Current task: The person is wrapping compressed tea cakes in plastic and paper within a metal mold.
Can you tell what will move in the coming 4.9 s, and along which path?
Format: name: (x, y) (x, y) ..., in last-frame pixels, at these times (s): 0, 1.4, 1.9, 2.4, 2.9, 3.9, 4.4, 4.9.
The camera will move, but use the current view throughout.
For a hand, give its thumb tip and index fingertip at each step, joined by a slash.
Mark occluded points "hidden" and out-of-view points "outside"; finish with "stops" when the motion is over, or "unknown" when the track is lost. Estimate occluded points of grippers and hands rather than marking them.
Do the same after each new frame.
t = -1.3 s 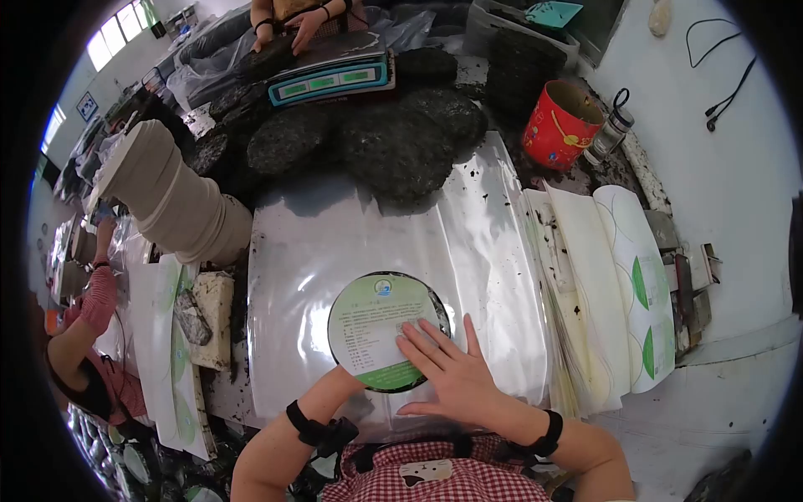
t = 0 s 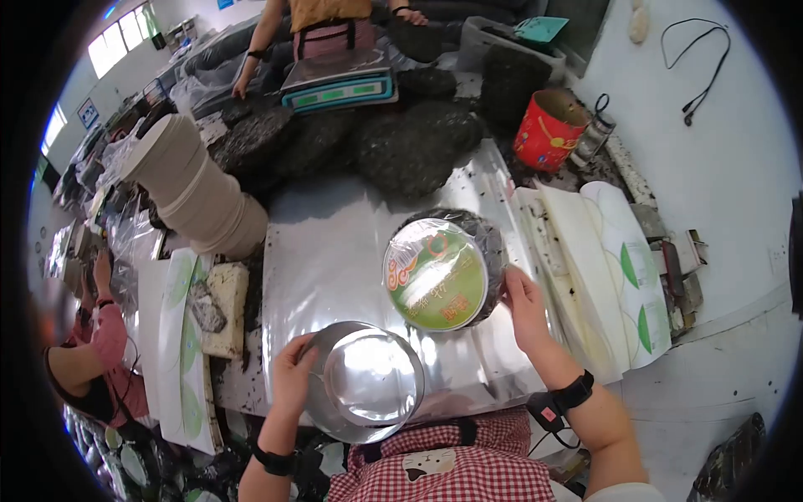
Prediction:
metal ring mold: (364, 382) (366, 355) (366, 355) (366, 355) (366, 355) (366, 355) (366, 355) (408, 350)
stained white rectangular slab: (552, 246) (552, 246) (552, 246) (552, 246) (545, 236) (559, 294) (556, 284) (556, 263)
left hand: (314, 354)/(315, 341) (266, 348)/(256, 342) (255, 330)/(229, 310) (543, 297)/(541, 291) (553, 263)/(575, 265) (400, 313)/(398, 276) (331, 415)/(337, 389) (319, 403)/(318, 389)
right hand: (497, 277)/(477, 274) (451, 152)/(461, 139) (496, 236)/(502, 200) (601, 327)/(605, 324) (625, 298)/(602, 294) (540, 325)/(575, 295) (549, 294)/(571, 266) (434, 390)/(433, 370)

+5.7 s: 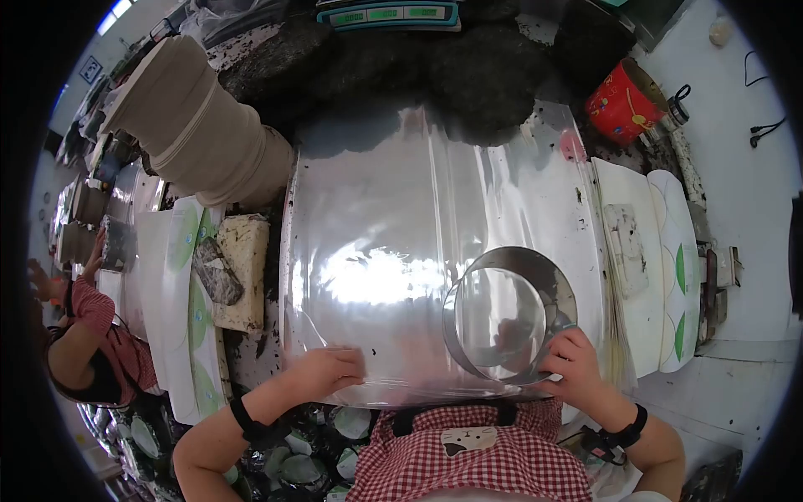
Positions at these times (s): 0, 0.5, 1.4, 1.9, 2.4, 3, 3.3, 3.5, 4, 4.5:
metal ring mold: (509, 314) (468, 269) stops
clear plastic sheet: (433, 270) (457, 268) (456, 252) stops
dark round tea cake: (483, 94) (483, 94) (478, 69) (487, 213) (460, 223) (459, 268) (450, 261) (459, 266) (476, 255) hidden
dark round tea cake: hidden hidden hidden (477, 80) (477, 80) (477, 80) (477, 80) (477, 80) (457, 83) (504, 229)
left hand: (360, 378)/(361, 370) (377, 406)/(384, 401) (132, 106)/(137, 68) (492, 264)/(462, 153) (487, 271)/(456, 206) (506, 317)/(504, 258) (478, 311)/(493, 293) (489, 350)/(507, 297) (446, 225)/(440, 186) (427, 213)/(400, 182)
right hand: (534, 389)/(542, 365) (478, 362)/(484, 325) (530, 91)/(516, 56) (531, 269)/(502, 229) (460, 250)/(434, 190) (414, 234)/(420, 170) (338, 183)/(333, 167) (511, 199)/(512, 158) (488, 75)/(493, 88) (547, 219)/(544, 190)

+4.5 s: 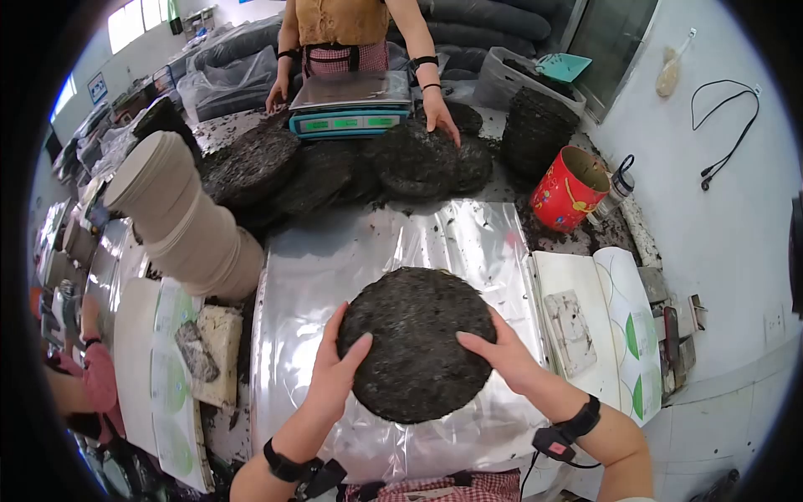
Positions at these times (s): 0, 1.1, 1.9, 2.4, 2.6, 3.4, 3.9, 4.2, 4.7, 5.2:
clear plastic sheet: (408, 364) (408, 364) (408, 364) (408, 364) (408, 364) (401, 348) (422, 345) (411, 389) (420, 398) (408, 389)
dark round tea cake: (417, 344) (420, 374) (408, 362) (409, 366) (408, 362) (444, 389) (444, 389) (444, 389) (443, 398) (442, 401)
left hand: (360, 330)/(344, 301) (370, 336)/(359, 310) (422, 392)/(423, 341) (433, 390)/(419, 328) (429, 386)/(428, 330) (382, 427)/(354, 382) (410, 377)/(412, 354) (427, 401)/(406, 373) (454, 416)/(447, 370) (441, 409)/(436, 366)
right hand: (461, 330)/(466, 301) (440, 355)/(462, 312) (406, 379)/(389, 333) (304, 235)/(312, 234) (406, 456)/(385, 374) (411, 421)/(425, 400) (472, 324)/(512, 290) (443, 386)/(438, 369) (468, 406)/(465, 385) (626, 343)/(632, 333)

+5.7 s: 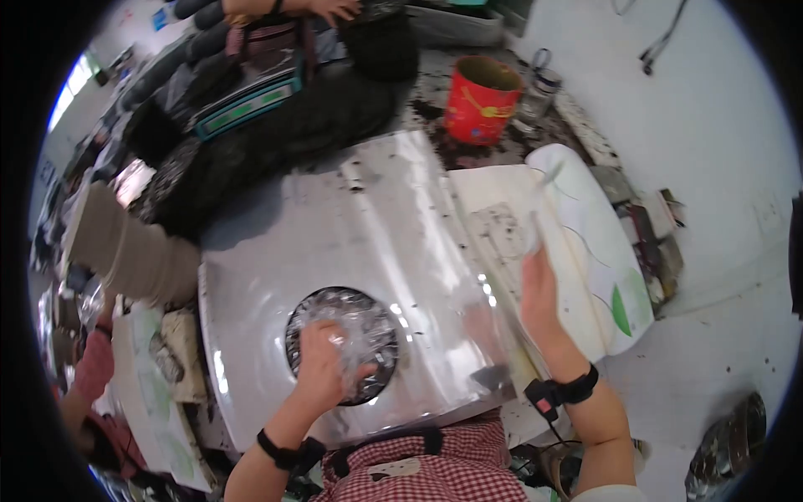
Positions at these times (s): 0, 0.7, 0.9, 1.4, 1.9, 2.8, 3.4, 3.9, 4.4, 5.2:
metal ring mold: (343, 345) (330, 348) (335, 365) (294, 449) (243, 445) (243, 445) (317, 401) (389, 328) (332, 354) (320, 291)
clear plastic sheet: (345, 345) (340, 347) (355, 358) (347, 343) (329, 310) (389, 427) hidden hidden hidden hidden
dark round tea cake: (343, 345) (326, 348) (345, 364) (333, 355) (306, 325) (371, 443) hidden hidden hidden hidden
round green and white label: (540, 213) (329, 346) (344, 356) (337, 349) (330, 327) (379, 457) hidden hidden hidden hidden
clear plastic sheet: hidden hidden hidden hidden hidden hidden (305, 331) (305, 316) (328, 323) (341, 302)
left hand: (372, 367)/(354, 331) (291, 327)/(289, 310) (289, 338)/(292, 319) (257, 400)/(260, 384) (308, 390)/(233, 330) (332, 442)/(318, 398) (259, 440)/(255, 427) (262, 416)/(262, 402) (244, 369)/(244, 363) (167, 334)/(139, 293)
right hand: (518, 260)/(526, 222) (311, 384)/(288, 350) (317, 385)/(296, 350) (349, 345)/(367, 299) (357, 360)/(396, 307) (408, 435)/(404, 369) (380, 423)/(370, 406) (418, 386)/(417, 366) (372, 444)/(361, 424) (396, 432)/(374, 409)

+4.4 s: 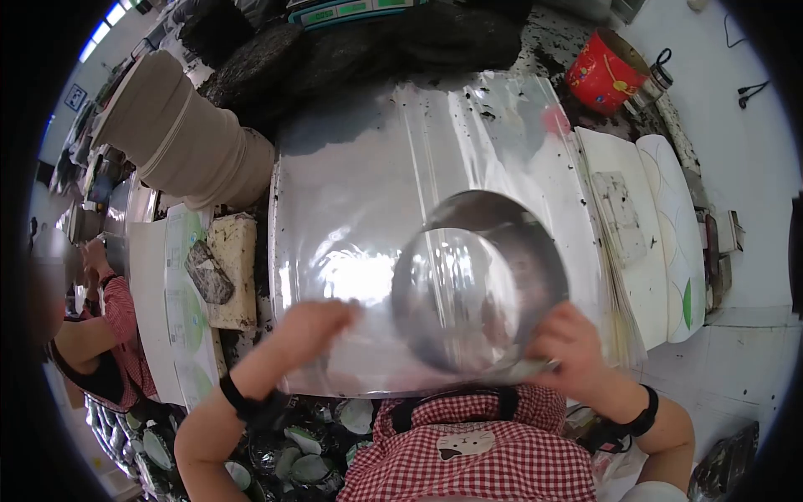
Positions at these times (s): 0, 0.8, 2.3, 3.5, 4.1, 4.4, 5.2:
metal ring mold: (479, 284) (451, 211) stops
clear plastic sheet: (427, 251) (436, 237) stops
brown cardboard disc: hidden hidden (446, 187) (453, 161) hidden hidden hidden
dark round tea cake: hidden hidden (452, 8) (433, 35) (453, 202) (450, 206) (451, 227)
dark round tea cake: hidden hidden hidden hidden (446, 27) (446, 27) (439, 42)
left hand: (330, 293)/(331, 286) (239, 236)/(215, 166) (438, 259)/(456, 226) (449, 231)/(388, 134) (475, 255)/(464, 171) (465, 256)/(459, 191) (415, 208)/(397, 178)
right hand: (506, 394)/(513, 369) (511, 382)/(501, 353) (546, 322)/(538, 307) (482, 76)/(458, 25) (449, 236)/(417, 179) (448, 241)/(419, 195) (454, 48)/(451, 55)

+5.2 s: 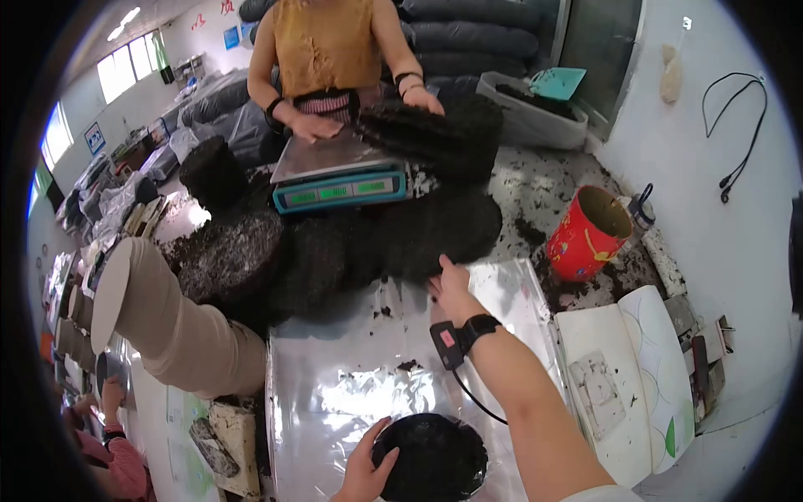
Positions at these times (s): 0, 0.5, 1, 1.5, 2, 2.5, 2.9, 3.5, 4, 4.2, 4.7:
clear plastic sheet: (414, 427) (414, 427) (414, 427) (414, 427) (414, 427) (414, 427) (414, 427) (414, 427) (413, 434) (410, 416) (417, 410)
dark round tea cake: (420, 245) (427, 485) (432, 468) (429, 461) (428, 484) (430, 471) (440, 471) (450, 482) stops
left hand: (397, 446)/(381, 415) (400, 466)/(383, 436) (445, 486)/(440, 445) (443, 471)/(444, 436) (451, 496)/(453, 452) (452, 484)/(446, 439) (449, 482)/(459, 447) (466, 488)/(471, 453) outside/(371, 480) (438, 472)/(409, 444) (433, 482)/(432, 453)
right hand: (436, 249)/(434, 255) (458, 458)/(483, 413) (424, 480)/(402, 439) (420, 477)/(396, 442) outside/(274, 484) outside outside outside (437, 499)/(455, 487) outside/(453, 494) (495, 417)/(536, 371)

